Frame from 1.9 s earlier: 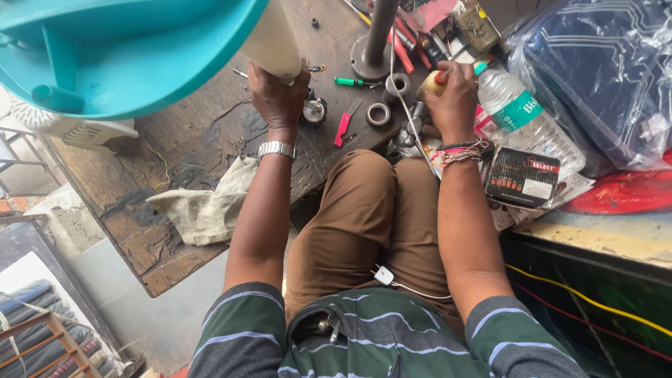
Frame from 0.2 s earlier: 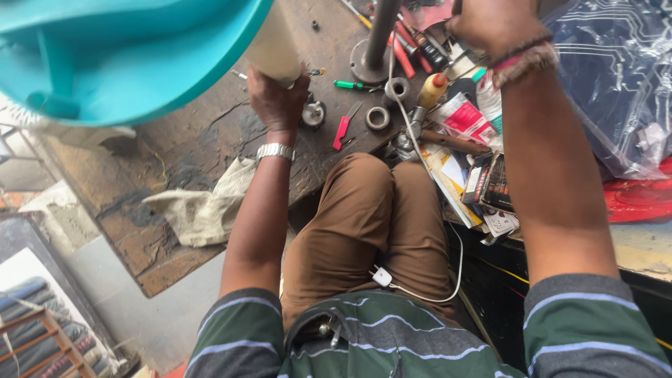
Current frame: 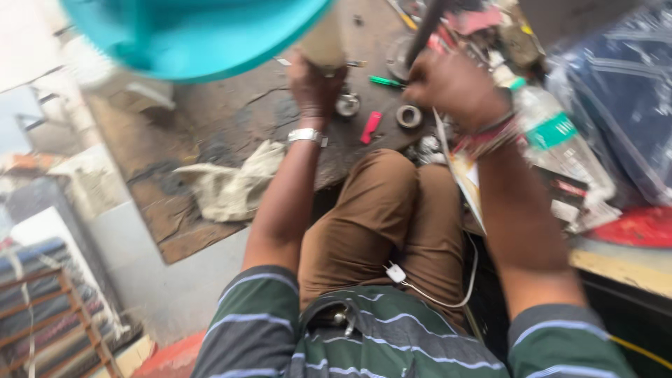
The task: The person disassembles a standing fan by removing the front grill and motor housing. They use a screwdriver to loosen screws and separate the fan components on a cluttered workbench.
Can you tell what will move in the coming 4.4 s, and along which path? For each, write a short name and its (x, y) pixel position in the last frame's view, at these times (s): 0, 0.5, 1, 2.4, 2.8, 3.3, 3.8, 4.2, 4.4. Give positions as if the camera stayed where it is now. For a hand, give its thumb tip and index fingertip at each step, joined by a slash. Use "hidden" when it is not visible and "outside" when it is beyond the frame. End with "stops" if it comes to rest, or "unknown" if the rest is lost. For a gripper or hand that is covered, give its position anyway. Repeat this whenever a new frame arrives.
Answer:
teal and white fan body with motor: (310, 31) (315, 40) (303, 7) outside (314, 2) (323, 8) (309, 18) (316, 27) (324, 34)
orange-handled screwdriver: hidden hidden hidden (293, 62) (328, 56) (360, 46) (315, 81) (363, 79) (363, 79)
left hand: (344, 57)/(312, 47) (347, 67)/(319, 50) (308, 66)/(306, 33) (319, 81)/(320, 75) (337, 81)/(339, 58) (341, 84)/(338, 67) (336, 78)/(330, 68) (335, 86)/(330, 71) (335, 88)/(326, 78)
right hand: (412, 93)/(416, 80) (319, 171)/(319, 160) (292, 37)/outside (322, 60)/outside (318, 69)/(331, 38) (362, 42)/(353, 28) (455, 18)/(454, 18) (381, 86)/(388, 80) (384, 85)/(392, 83)

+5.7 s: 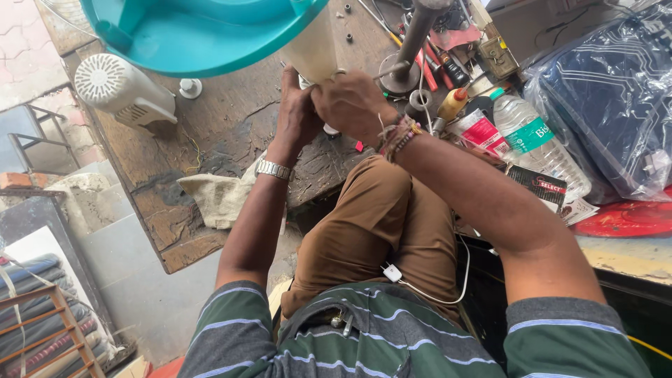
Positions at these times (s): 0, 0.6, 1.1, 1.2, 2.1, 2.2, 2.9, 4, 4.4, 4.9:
teal and white fan body with motor: (307, 44) (311, 49) (309, 55) stops
orange-handled screwdriver: (373, 77) (383, 98) (411, 98) (416, 96) (375, 93) (372, 91) (354, 90) (341, 90) stops
left hand: (332, 103)/(329, 82) (341, 82)/(300, 57) (340, 84)/(315, 59) (341, 84)/(315, 59) (341, 85)/(312, 57) stops
right hand: (323, 102)/(329, 100) (387, 114)/(388, 100) (396, 106)/(408, 83) (405, 103)/(431, 67) (367, 106)/(391, 66) (361, 102)/(385, 62) (346, 102)/(354, 61) (335, 101)/(330, 61) (333, 101)/(330, 60) (331, 102)/(329, 66)

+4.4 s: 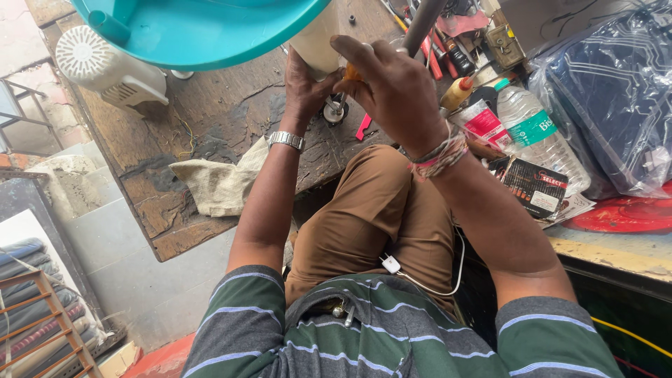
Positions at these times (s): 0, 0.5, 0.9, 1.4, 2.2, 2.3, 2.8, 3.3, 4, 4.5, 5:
teal and white fan body with motor: (312, 38) (313, 38) (312, 37) (312, 39) (313, 41) (309, 35) (311, 39) (312, 43) (310, 31) outside (300, 55)
orange-handled screwdriver: (351, 75) (352, 77) (348, 77) (350, 78) (350, 81) (352, 82) (355, 68) (355, 70) (365, 96) (377, 68) (377, 68)
left hand: (342, 70)/(313, 36) (341, 69)/(312, 35) (340, 70)/(313, 36) (338, 69)/(313, 36) (339, 71)/(314, 39) (338, 72)/(315, 38) (341, 69)/(314, 35) (340, 68)/(314, 37) (346, 76)/(313, 39) (343, 60)/(299, 33) (342, 101)/(328, 89)
right hand: (340, 89)/(340, 44) (338, 90)/(339, 50) (333, 89)/(331, 51) (346, 92)/(333, 56) (348, 92)/(339, 63) (340, 92)/(329, 67) (349, 73)/(333, 42) (352, 70)/(341, 35) (381, 129)/(377, 120) (363, 151)/(363, 123) (330, 118)/(343, 73)

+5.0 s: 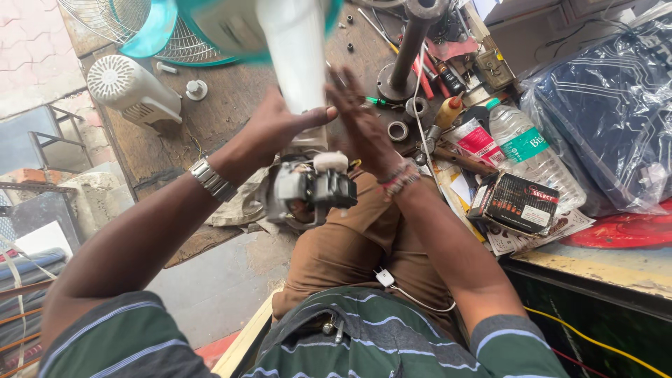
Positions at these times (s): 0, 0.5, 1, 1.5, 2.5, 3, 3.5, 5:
teal and white fan body with motor: (299, 73) (304, 53) (316, 58) (319, 47) stops
teal fan blade: (152, 26) (152, 26) (152, 26) (152, 26) (164, 11) outside outside (354, 2)
left hand: (330, 111)/(320, 102) (269, 25)/(322, 50) outside/(316, 14) (262, 44)/(272, 45) (178, 29)/(130, 10) (264, 24)/outside (298, 35)/(290, 27) (185, 42)/(146, 56)
right hand: (324, 129)/(331, 86) (301, 82)/(304, 24) (316, 39)/outside (338, 111)/(348, 82) (325, 152)/(323, 147) stops

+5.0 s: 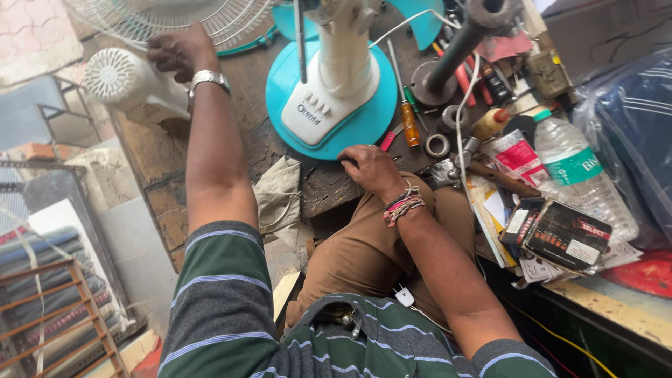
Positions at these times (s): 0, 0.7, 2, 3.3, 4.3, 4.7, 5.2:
white wire rear fan grill: (178, 11) outside (253, 224) (247, 211) (251, 219) (222, 177) (254, 180)
left hand: (193, 28)/(150, 43) outside (149, 226)/(126, 195) (141, 216)/(154, 200) (160, 238)/(140, 227) (136, 204)/(114, 202) (278, 194)/(260, 162)
right hand: (344, 162)/(341, 157) (346, 161)/(344, 156) (385, 125)/(377, 122) (370, 192)/(377, 175) (360, 99)/(373, 63) (382, 102)/(397, 38) (320, 221)/(296, 185)

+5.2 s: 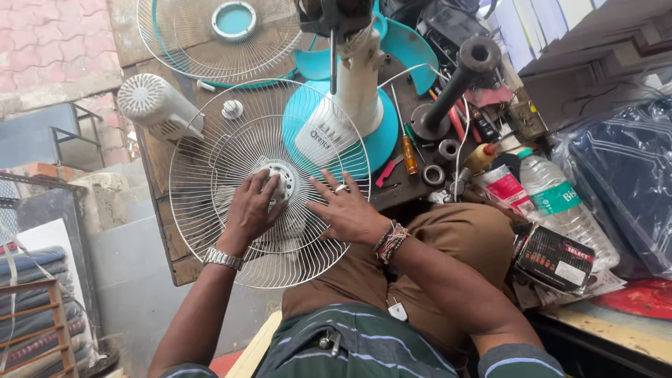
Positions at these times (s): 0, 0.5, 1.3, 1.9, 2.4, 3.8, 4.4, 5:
white plastic grill lock nut: (272, 182) (277, 186) (278, 175) (284, 171) stops
left hand: (289, 204)/(277, 174) (289, 202)/(280, 180) (290, 196)/(276, 179) (281, 197)/(278, 171) (288, 188)/(274, 180) (289, 185)/(271, 178) (277, 205)/(285, 180) (284, 186)/(270, 182)
right hand: (326, 229)/(307, 194) (362, 171)/(374, 155) (363, 170)/(367, 158) stops

